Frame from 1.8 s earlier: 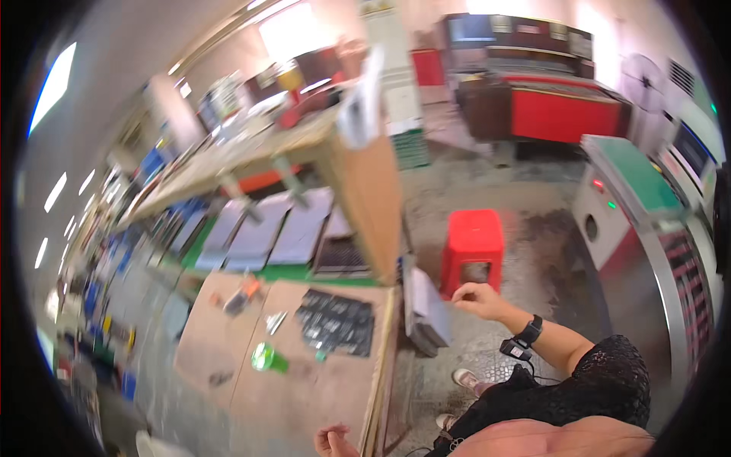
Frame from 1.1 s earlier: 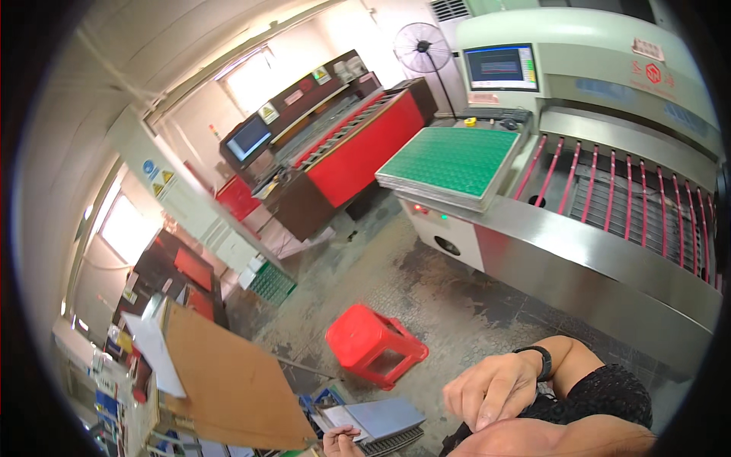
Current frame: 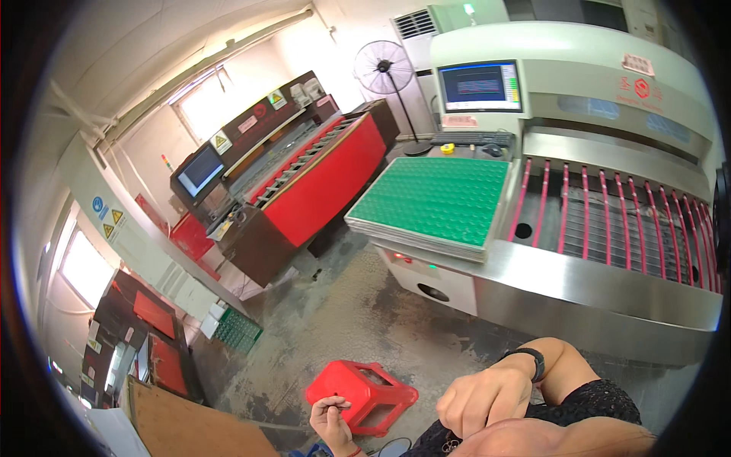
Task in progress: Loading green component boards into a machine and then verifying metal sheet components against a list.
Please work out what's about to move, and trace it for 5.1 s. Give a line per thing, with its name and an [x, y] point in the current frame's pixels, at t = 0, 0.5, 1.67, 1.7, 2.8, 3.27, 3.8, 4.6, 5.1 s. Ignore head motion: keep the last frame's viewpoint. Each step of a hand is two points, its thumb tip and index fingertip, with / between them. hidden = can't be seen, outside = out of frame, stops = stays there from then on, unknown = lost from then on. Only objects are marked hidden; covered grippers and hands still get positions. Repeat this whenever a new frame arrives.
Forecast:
left hand: [332, 406]/[334, 401] [300, 373]/[303, 369] [354, 357]/[356, 338] [351, 358]/[352, 338] [318, 342]/[318, 334] [318, 350]/[320, 348] [323, 354]/[323, 352] [325, 313]/[325, 313] [332, 259]/[332, 255]
right hand: [507, 437]/[491, 440] [372, 375]/[370, 379] [384, 246]/[389, 256] [372, 246]/[381, 255] [424, 309]/[360, 318] [479, 253]/[480, 251] [477, 229]/[482, 228] [490, 234]/[492, 238] [517, 244]/[512, 245]

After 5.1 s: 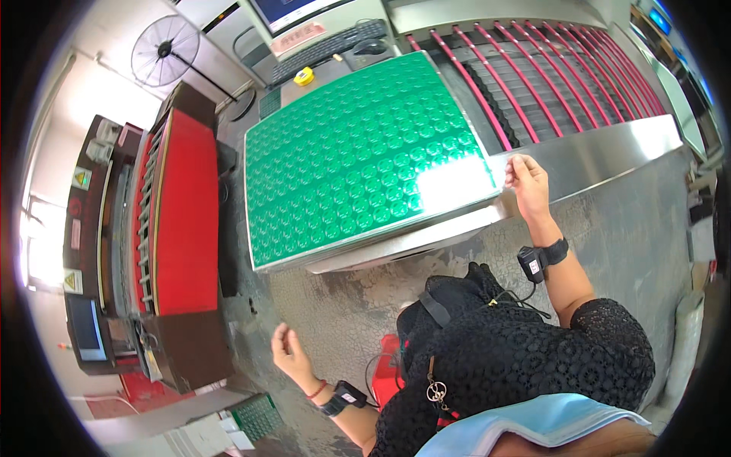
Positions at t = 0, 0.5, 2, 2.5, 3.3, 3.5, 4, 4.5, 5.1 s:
green circuit board with circle pattern: [356, 160] [356, 160] [365, 157] [363, 158] [364, 152] [364, 152] [362, 152] [366, 156] [372, 161]
left hand: [290, 333]/[284, 327] [262, 254]/[252, 250] [262, 235]/[255, 240] [259, 238]/[253, 243] [259, 238]/[252, 241] [258, 238]/[252, 242] [258, 238]/[253, 242] [258, 238]/[253, 242] [261, 239]/[253, 236]
right hand: [517, 158]/[509, 161] [502, 191]/[501, 179] [507, 178]/[504, 178] [501, 174]/[503, 171] [498, 178]/[498, 174] [497, 174]/[497, 176] [498, 165]/[503, 178] [504, 180]/[509, 189] [510, 210]/[510, 221]

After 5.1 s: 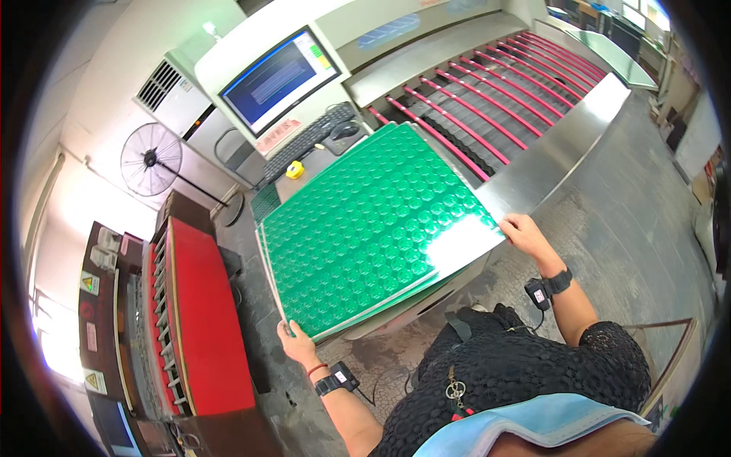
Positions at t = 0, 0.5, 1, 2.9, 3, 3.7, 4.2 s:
left hand: [291, 322]/[283, 321] [297, 329]/[286, 326] [297, 337]/[286, 329] unknown

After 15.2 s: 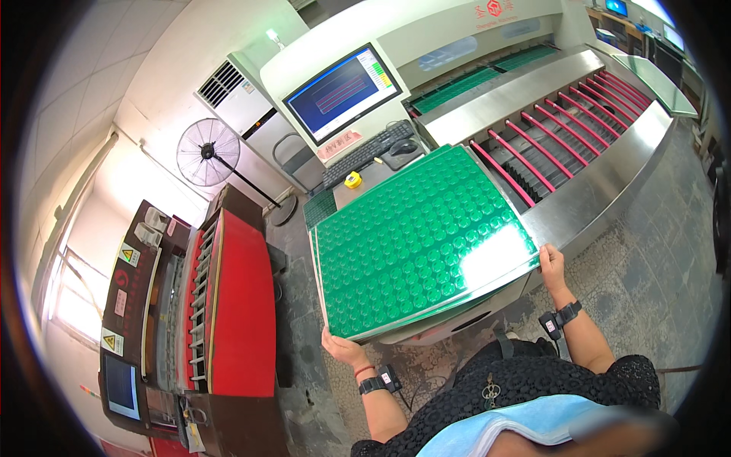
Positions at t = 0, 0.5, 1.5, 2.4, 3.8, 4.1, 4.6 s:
green circuit board with scored lines: [455, 90] [455, 90] [455, 90] [455, 90] [497, 116] [493, 119] [497, 103]
left hand: [333, 335]/[327, 327] [330, 340]/[323, 332] [328, 341]/[322, 333] [568, 239]/[560, 226] [581, 219]/[571, 219] [592, 205]/[585, 201] [593, 207]/[584, 205]
right hand: [542, 247]/[544, 262] [538, 255]/[541, 268] [552, 259]/[553, 274] [654, 199]/[652, 204] [544, 107]/[548, 109] [541, 104]/[541, 108] [538, 80]/[538, 83]

